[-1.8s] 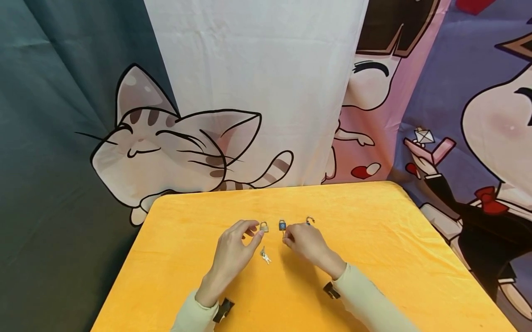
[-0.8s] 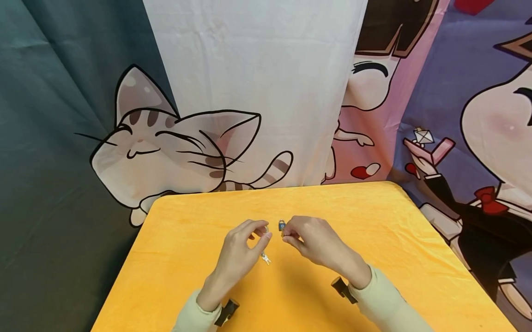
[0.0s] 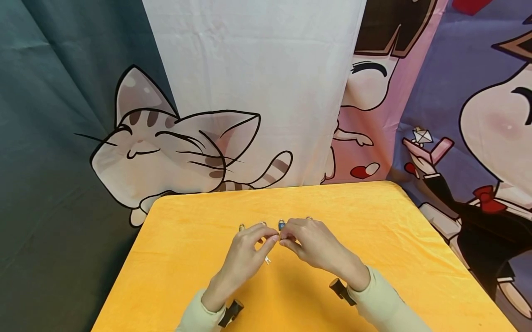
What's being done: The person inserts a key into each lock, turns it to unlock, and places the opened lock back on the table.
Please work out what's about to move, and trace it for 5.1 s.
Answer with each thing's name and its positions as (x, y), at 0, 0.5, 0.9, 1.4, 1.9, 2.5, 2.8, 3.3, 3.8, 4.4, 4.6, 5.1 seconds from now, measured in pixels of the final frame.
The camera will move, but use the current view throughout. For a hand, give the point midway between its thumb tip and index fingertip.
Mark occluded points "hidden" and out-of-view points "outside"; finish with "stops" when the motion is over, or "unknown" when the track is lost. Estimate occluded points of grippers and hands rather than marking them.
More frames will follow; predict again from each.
small bunch of keys: hidden hidden hidden hidden hidden (276, 236) (276, 236) (284, 240) (293, 237) (299, 235) stops
left hand: (278, 239) (280, 240) (280, 243) (276, 239) (276, 236) (274, 237) (274, 237) (275, 231) (274, 215) (277, 207) (279, 207) (283, 213)
right hand: (281, 244) (280, 247) (280, 249) (275, 243) (272, 243) (274, 244) (276, 245) (281, 243) (290, 240) (296, 239) stops

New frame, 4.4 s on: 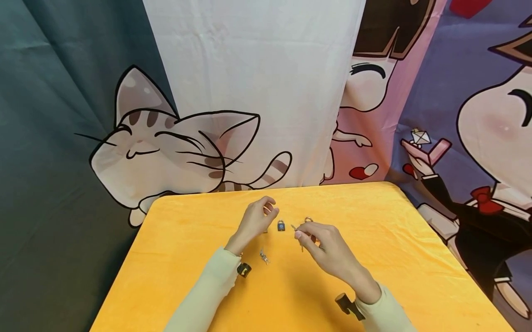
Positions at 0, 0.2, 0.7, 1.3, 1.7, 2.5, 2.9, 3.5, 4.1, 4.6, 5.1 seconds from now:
small blue padlock: (281, 226) (281, 226) (281, 226) (281, 226) (282, 226) (282, 226) (283, 219) (284, 205) (281, 202) (276, 204) (275, 207)
left hand: (277, 208) (278, 207) (282, 213) (281, 225) (280, 225) (283, 229) (286, 221) (288, 207) (285, 205) (279, 208) (274, 210)

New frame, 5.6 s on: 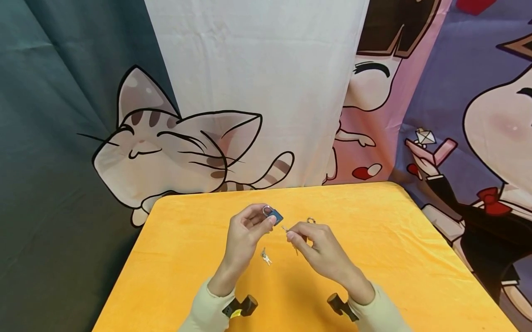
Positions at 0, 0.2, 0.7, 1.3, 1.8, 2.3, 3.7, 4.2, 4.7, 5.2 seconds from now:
small blue padlock: (274, 216) (274, 219) (275, 221) (274, 222) (279, 223) stops
small bunch of keys: (289, 235) (288, 236) (288, 236) (288, 236) (290, 238) (292, 242) (289, 246) (290, 246) (288, 245) (285, 241)
left hand: (273, 216) (275, 220) (276, 223) (275, 223) (278, 225) (282, 227) (284, 232) stops

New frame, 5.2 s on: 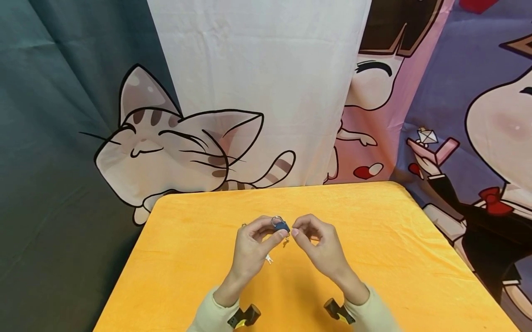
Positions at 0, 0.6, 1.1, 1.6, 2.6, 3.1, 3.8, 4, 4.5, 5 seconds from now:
small blue padlock: (281, 225) (284, 228) (286, 231) (289, 230) (286, 226) (281, 220) (285, 222) (288, 220) (290, 222) (292, 225)
right hand: (292, 233) (288, 229) (290, 230) (298, 230) (303, 229) (308, 228) (309, 231) (309, 233) (307, 236) (307, 238)

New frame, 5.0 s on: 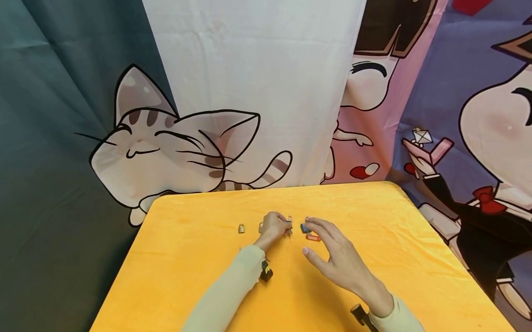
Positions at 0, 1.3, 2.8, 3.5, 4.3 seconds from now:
left hand: (289, 225) (286, 221) (249, 218) stops
right hand: (303, 238) (306, 235) (284, 223) (263, 234) (261, 260)

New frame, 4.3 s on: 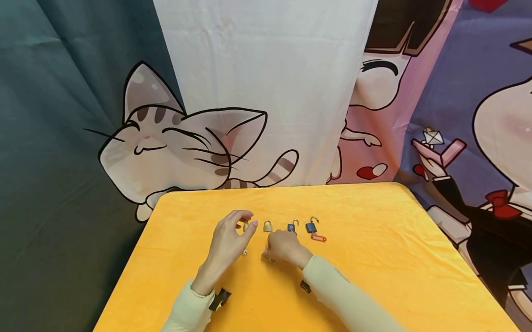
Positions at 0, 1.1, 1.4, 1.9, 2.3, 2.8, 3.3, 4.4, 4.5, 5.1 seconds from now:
bunch of silver keys: (268, 255) (269, 254) (268, 251) (267, 246) (266, 244) (270, 238) (273, 229) (282, 223) (282, 224) (280, 230)
left hand: (255, 220) (256, 223) (255, 224) (254, 224) (254, 225) (254, 225) (256, 226) (269, 222) (271, 223) (274, 227)
right hand: (266, 259) (268, 255) (268, 251) (267, 247) (268, 246) (272, 237) (277, 230) (287, 225) (287, 226) (287, 232)

